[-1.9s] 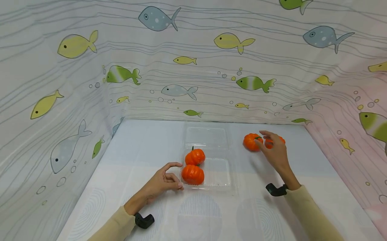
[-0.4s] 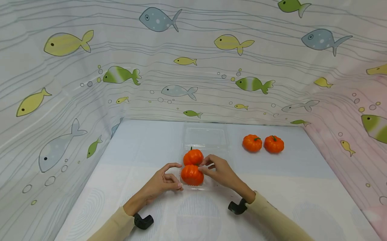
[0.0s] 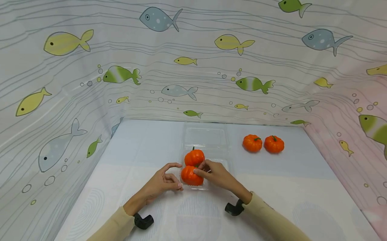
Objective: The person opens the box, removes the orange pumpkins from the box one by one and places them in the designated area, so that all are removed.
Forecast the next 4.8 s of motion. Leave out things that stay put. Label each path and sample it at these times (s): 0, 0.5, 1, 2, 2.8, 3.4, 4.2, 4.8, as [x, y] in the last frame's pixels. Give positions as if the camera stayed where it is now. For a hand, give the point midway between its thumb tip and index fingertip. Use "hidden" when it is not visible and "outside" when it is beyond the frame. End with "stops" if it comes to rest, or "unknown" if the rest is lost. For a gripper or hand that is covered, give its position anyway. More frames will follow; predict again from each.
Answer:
small orange pumpkin: [192, 175] [192, 176] [193, 176] [201, 168] [212, 162] [225, 158] [242, 155] [252, 155]
right hand: [193, 172] [188, 176] [188, 174] [196, 169] [208, 164] [221, 160] [239, 157] [249, 156]

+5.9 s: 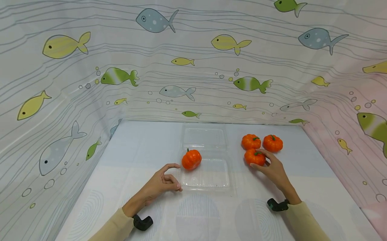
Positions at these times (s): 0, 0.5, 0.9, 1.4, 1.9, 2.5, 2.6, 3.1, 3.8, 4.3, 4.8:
right hand: [251, 158] [251, 158] [253, 150] [241, 143] [222, 141] [200, 147] [198, 147] [187, 154] [189, 168] [186, 166] [188, 159]

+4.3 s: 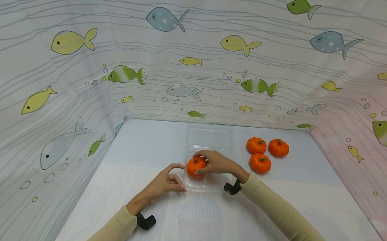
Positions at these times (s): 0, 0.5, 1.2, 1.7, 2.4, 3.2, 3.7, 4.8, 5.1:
small orange pumpkin: [197, 167] [198, 160] [206, 154] [215, 153] [228, 158] [246, 157] [262, 160] [286, 164] [288, 165]
right hand: [191, 167] [193, 160] [201, 154] [210, 154] [224, 158] [245, 156] [260, 158] [286, 162] [288, 164]

